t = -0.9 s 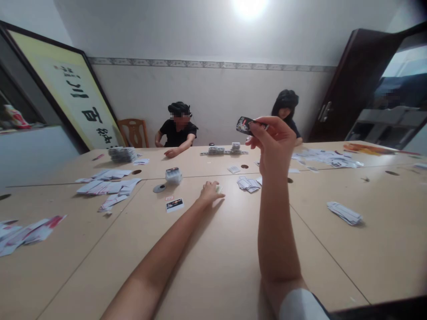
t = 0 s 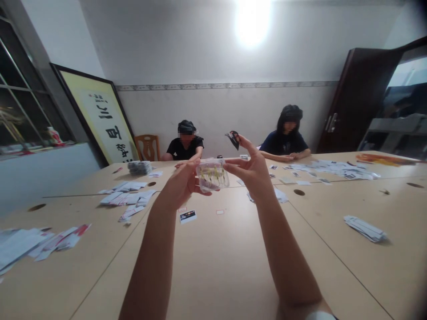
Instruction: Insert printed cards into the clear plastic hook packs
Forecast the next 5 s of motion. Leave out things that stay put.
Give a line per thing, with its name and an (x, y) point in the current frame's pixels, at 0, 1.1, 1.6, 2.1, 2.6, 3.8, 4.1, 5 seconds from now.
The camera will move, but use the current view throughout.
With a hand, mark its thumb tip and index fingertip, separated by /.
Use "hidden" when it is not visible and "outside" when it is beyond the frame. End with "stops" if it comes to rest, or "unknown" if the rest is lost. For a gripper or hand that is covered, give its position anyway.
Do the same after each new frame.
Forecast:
black printed label card: (233, 139) (231, 142) (235, 146) (233, 147) (226, 146) (228, 141) (229, 140) (233, 144)
clear plastic hook pack: (212, 175) (217, 166) (220, 162) (215, 162) (212, 162) (215, 165) (216, 163) (208, 171)
left hand: (204, 160)/(213, 157) (223, 169)/(223, 158) (220, 166)/(223, 163) (208, 170)/(218, 163) (210, 167)/(216, 164) (222, 169)/(219, 156) (219, 166)/(221, 156) (217, 170)/(205, 157)
right hand: (221, 166)/(234, 132) (221, 166)/(231, 140) (218, 164)/(239, 137) (214, 161)/(238, 138) (212, 162)/(229, 140) (222, 158)/(229, 138) (222, 159)/(231, 136) (233, 152)/(237, 141)

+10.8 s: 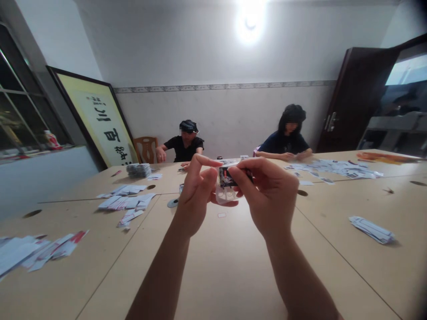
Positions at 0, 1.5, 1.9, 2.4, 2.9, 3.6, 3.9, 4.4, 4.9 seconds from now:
black printed label card: (234, 177) (234, 177) (233, 177) (231, 173) (230, 173) (229, 173) (229, 172) (225, 171) (223, 172)
clear plastic hook pack: (228, 185) (228, 185) (227, 185) (224, 183) (225, 183) (224, 183) (224, 183) (222, 181) (220, 179)
left hand: (217, 169)/(217, 169) (226, 172)/(217, 171) (220, 170)/(213, 172) (219, 169)/(216, 171) (219, 170)/(216, 170) (218, 169)/(215, 171) (220, 171)/(216, 171) (214, 165)/(211, 168) (213, 164)/(211, 166)
right hand: (231, 170)/(234, 174) (231, 171)/(233, 175) (229, 170)/(231, 175) (229, 170)/(231, 172) (228, 168)/(231, 171) (227, 167)/(241, 169) (227, 166)/(241, 168) (227, 167)/(238, 170) (226, 170)/(234, 172)

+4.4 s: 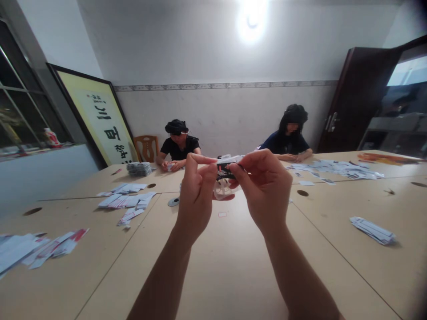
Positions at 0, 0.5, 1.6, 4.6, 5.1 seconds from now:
black printed label card: (228, 171) (226, 171) (229, 170) (301, 118) (307, 116)
clear plastic hook pack: (225, 180) (223, 178) (224, 177) (267, 160) (269, 158)
right hand: (230, 167)/(241, 170) (229, 169)/(237, 172) (230, 161)/(242, 168) (274, 153)/(309, 124) (276, 151)/(313, 123)

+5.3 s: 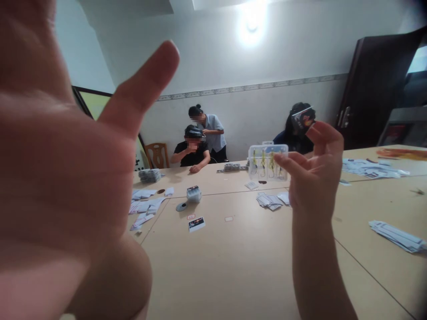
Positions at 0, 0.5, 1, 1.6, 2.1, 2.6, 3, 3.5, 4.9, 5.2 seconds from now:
black printed label card: (304, 119) (314, 117) (312, 116) (305, 118) (304, 120) (293, 124) (263, 134) (247, 140) (221, 179) (220, 182)
clear plastic hook pack: (268, 163) (273, 160) (272, 162) (270, 163) (270, 162) (265, 164) (245, 169) (230, 173) (219, 186) (219, 188)
black and white printed card: (196, 225) (196, 225) (199, 227) (200, 223) (214, 195) (207, 198) (204, 214) (198, 216) stops
right hand: (275, 155)/(313, 125) (281, 153)/(317, 124) (279, 154)/(315, 124) (278, 156)/(314, 124) (276, 156)/(313, 123) (272, 157)/(302, 126) (251, 162)/(268, 135) (234, 165)/(251, 141) (220, 176)/(228, 177) (220, 179)/(232, 180)

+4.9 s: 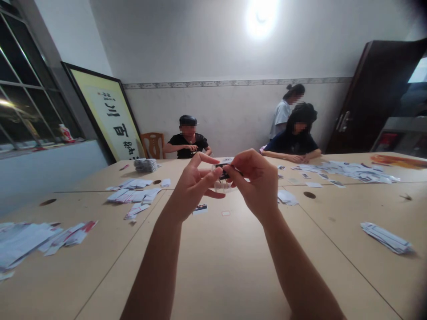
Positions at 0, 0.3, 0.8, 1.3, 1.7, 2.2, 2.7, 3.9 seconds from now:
black printed label card: (226, 172) (226, 174) (229, 179) stops
clear plastic hook pack: (223, 179) (224, 181) (229, 186) stops
left hand: (227, 169)/(216, 167) (221, 170)/(215, 168) (221, 175)/(217, 171) (222, 174)/(218, 171) (222, 175)/(217, 173) (221, 175)/(216, 172) (222, 174)/(220, 173) (218, 167)/(218, 172)
right hand: (225, 169)/(235, 170) (227, 171)/(239, 173) (233, 179)/(243, 179) stops

